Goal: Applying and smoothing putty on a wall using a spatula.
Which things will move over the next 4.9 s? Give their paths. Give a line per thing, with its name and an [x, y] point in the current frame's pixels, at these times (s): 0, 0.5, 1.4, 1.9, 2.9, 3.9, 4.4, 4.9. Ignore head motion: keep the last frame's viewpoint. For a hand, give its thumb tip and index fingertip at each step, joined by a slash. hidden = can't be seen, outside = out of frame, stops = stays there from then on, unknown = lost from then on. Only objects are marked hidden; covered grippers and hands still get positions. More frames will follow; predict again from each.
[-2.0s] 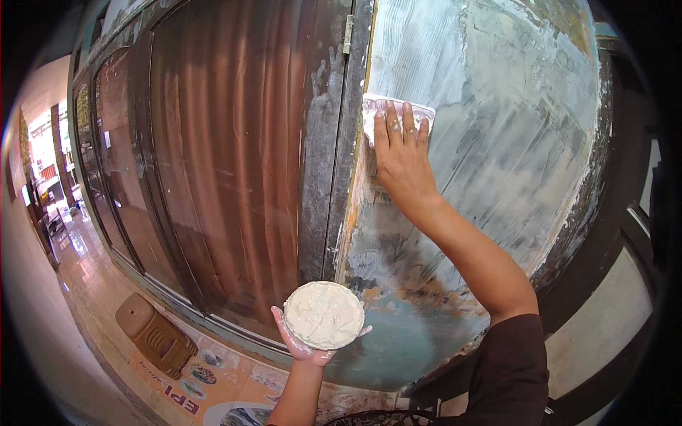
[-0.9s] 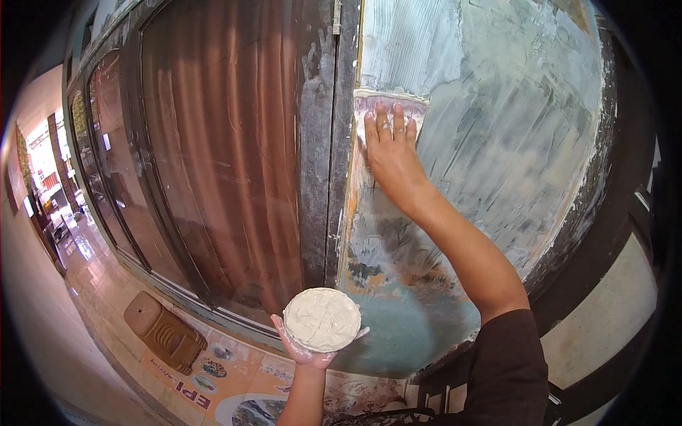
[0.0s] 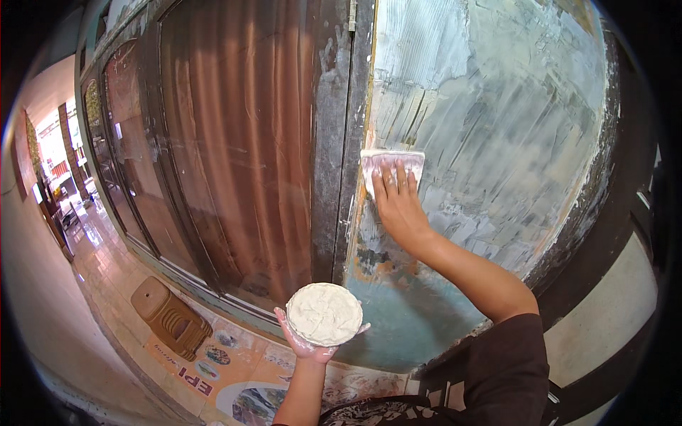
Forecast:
round tub of white putty: [324, 314] [320, 314] [330, 320] [348, 319] [344, 318] [339, 319] hidden hidden
red putty spatula: [392, 170] [396, 174] [428, 149] [427, 134] [427, 97] [425, 91] [423, 118] [410, 167]
left hand: [273, 312]/[318, 286] [272, 313]/[315, 287] [281, 314]/[327, 290] [300, 310]/[349, 288] [295, 311]/[345, 287] [291, 313]/[337, 289] unknown
right hand: [386, 192]/[379, 165] [392, 197]/[382, 170] [420, 179]/[413, 151] [417, 165]/[412, 136] [414, 130]/[411, 101] [401, 127]/[402, 99] [407, 155]/[405, 125] [399, 192]/[397, 166]

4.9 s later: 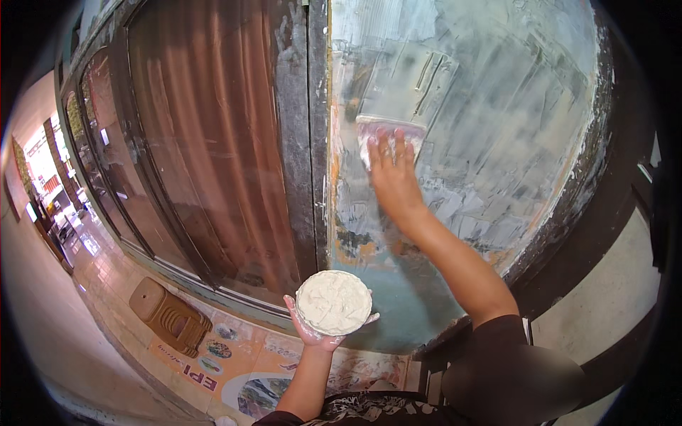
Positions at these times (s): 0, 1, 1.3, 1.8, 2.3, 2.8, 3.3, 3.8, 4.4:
round tub of white putty: hidden [332, 302] [326, 306] [318, 313] [309, 317] [314, 315] [313, 314] [311, 314] [305, 315]
red putty spatula: [390, 141] [366, 107] [365, 186] [427, 60] [378, 140] [400, 224] [434, 94] [453, 64] [409, 111]
right hand: [380, 168]/[376, 141] [353, 129]/[348, 102] [349, 204]/[349, 182] [413, 94]/[406, 61] [381, 176]/[372, 145] [395, 243]/[389, 221] [422, 126]/[417, 97] [437, 106]/[430, 70] [404, 152]/[395, 115]

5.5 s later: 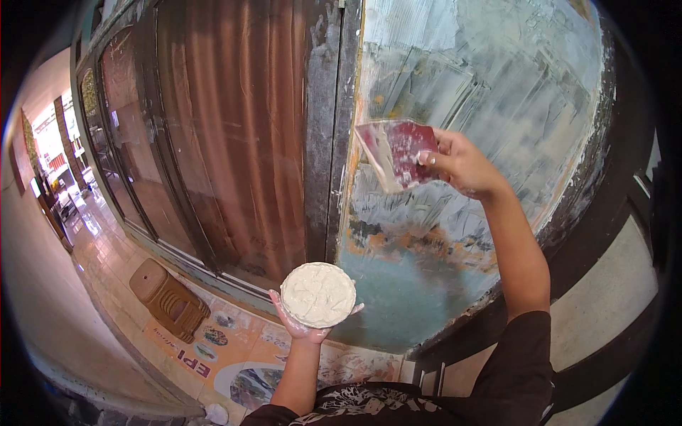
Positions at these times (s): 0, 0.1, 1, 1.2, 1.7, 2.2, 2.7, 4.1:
round tub of white putty: [318, 295] [318, 294] hidden hidden [314, 310] [337, 319] [410, 327] [429, 328]
red putty spatula: [397, 153] [393, 124] [383, 125] [382, 147] [369, 203] [398, 267] [449, 270] [445, 298]
right hand: [418, 156]/[401, 139] [414, 131]/[399, 113] [363, 149]/[364, 127] [358, 168]/[363, 147] [355, 224]/[354, 204] [413, 273]/[400, 263] [462, 280]/[450, 268] [470, 309]/[449, 302]

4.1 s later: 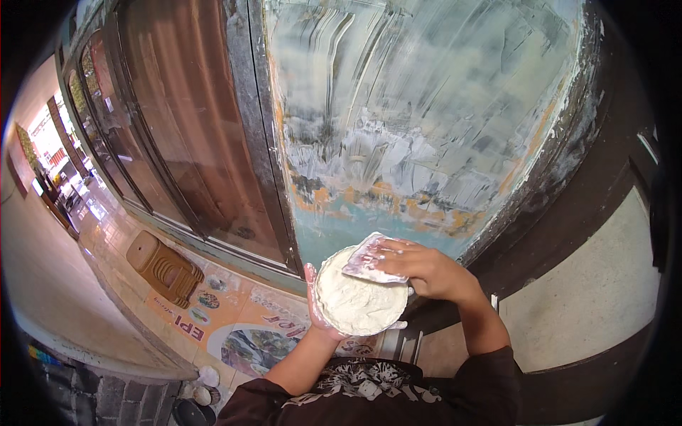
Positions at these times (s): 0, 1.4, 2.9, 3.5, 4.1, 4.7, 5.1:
round tub of white putty: [361, 293] hidden [298, 239] [301, 245] [299, 239] [297, 210] [291, 213]
red putty spatula: [375, 261] [382, 250] [342, 210] [329, 207] [322, 211] [347, 61] outside
right hand: [411, 277]/[376, 266] [406, 258]/[383, 246] [350, 199]/[344, 195] [336, 196]/[329, 191] [327, 194]/[317, 189] [355, 43]/[353, 42] outside

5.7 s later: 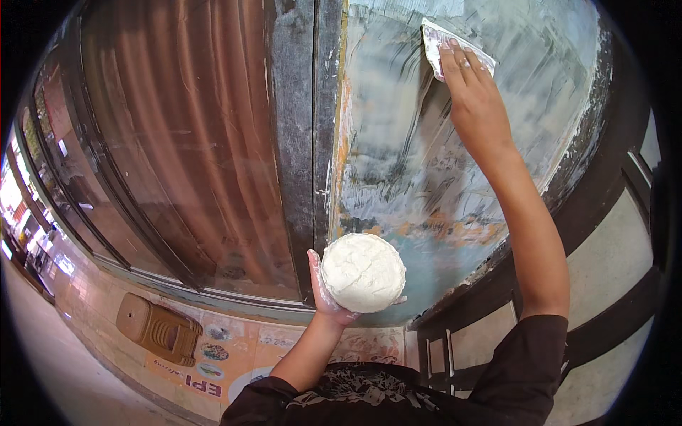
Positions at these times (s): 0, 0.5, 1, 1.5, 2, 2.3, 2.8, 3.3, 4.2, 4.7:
round tub of white putty: [362, 273] hidden hidden hidden [342, 279] [343, 280] [339, 283] [334, 282] [318, 281] [319, 281]
red putty spatula: [455, 51] [457, 60] [442, 66] [422, 90] [411, 121] [443, 40] [443, 50] [440, 70] [397, 145] [441, 68]
right hand: [457, 81]/[445, 48] [447, 92]/[442, 58] [439, 100]/[427, 64] [417, 117]/[403, 84] [410, 145]/[395, 113] [428, 89]/[418, 49] [424, 90]/[421, 47] [430, 116]/[419, 73] [388, 171]/[379, 143] [422, 105]/[420, 67]

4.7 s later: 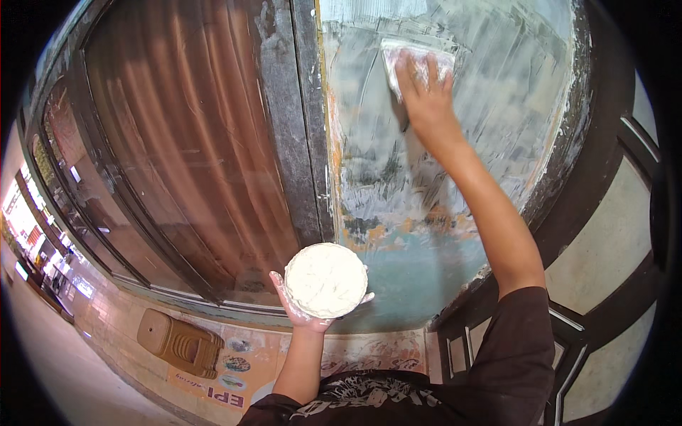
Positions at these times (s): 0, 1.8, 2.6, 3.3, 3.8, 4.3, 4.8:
round tub of white putty: [326, 280] [314, 282] [339, 289] [396, 290] [363, 290] [334, 289] [337, 281]
red putty spatula: [417, 66] [423, 117] [419, 247] [475, 188] [432, 88] [379, 54] [375, 36]
left hand: [267, 276]/[319, 247] [261, 278]/[309, 251] [285, 279]/[336, 255] [340, 278]/[395, 254] unknown
right hand: [405, 104]/[397, 69] [419, 151]/[407, 115] [430, 256]/[420, 239] [478, 222]/[472, 189] [419, 125]/[417, 89] [362, 86]/[352, 54] [369, 68]/[346, 34]

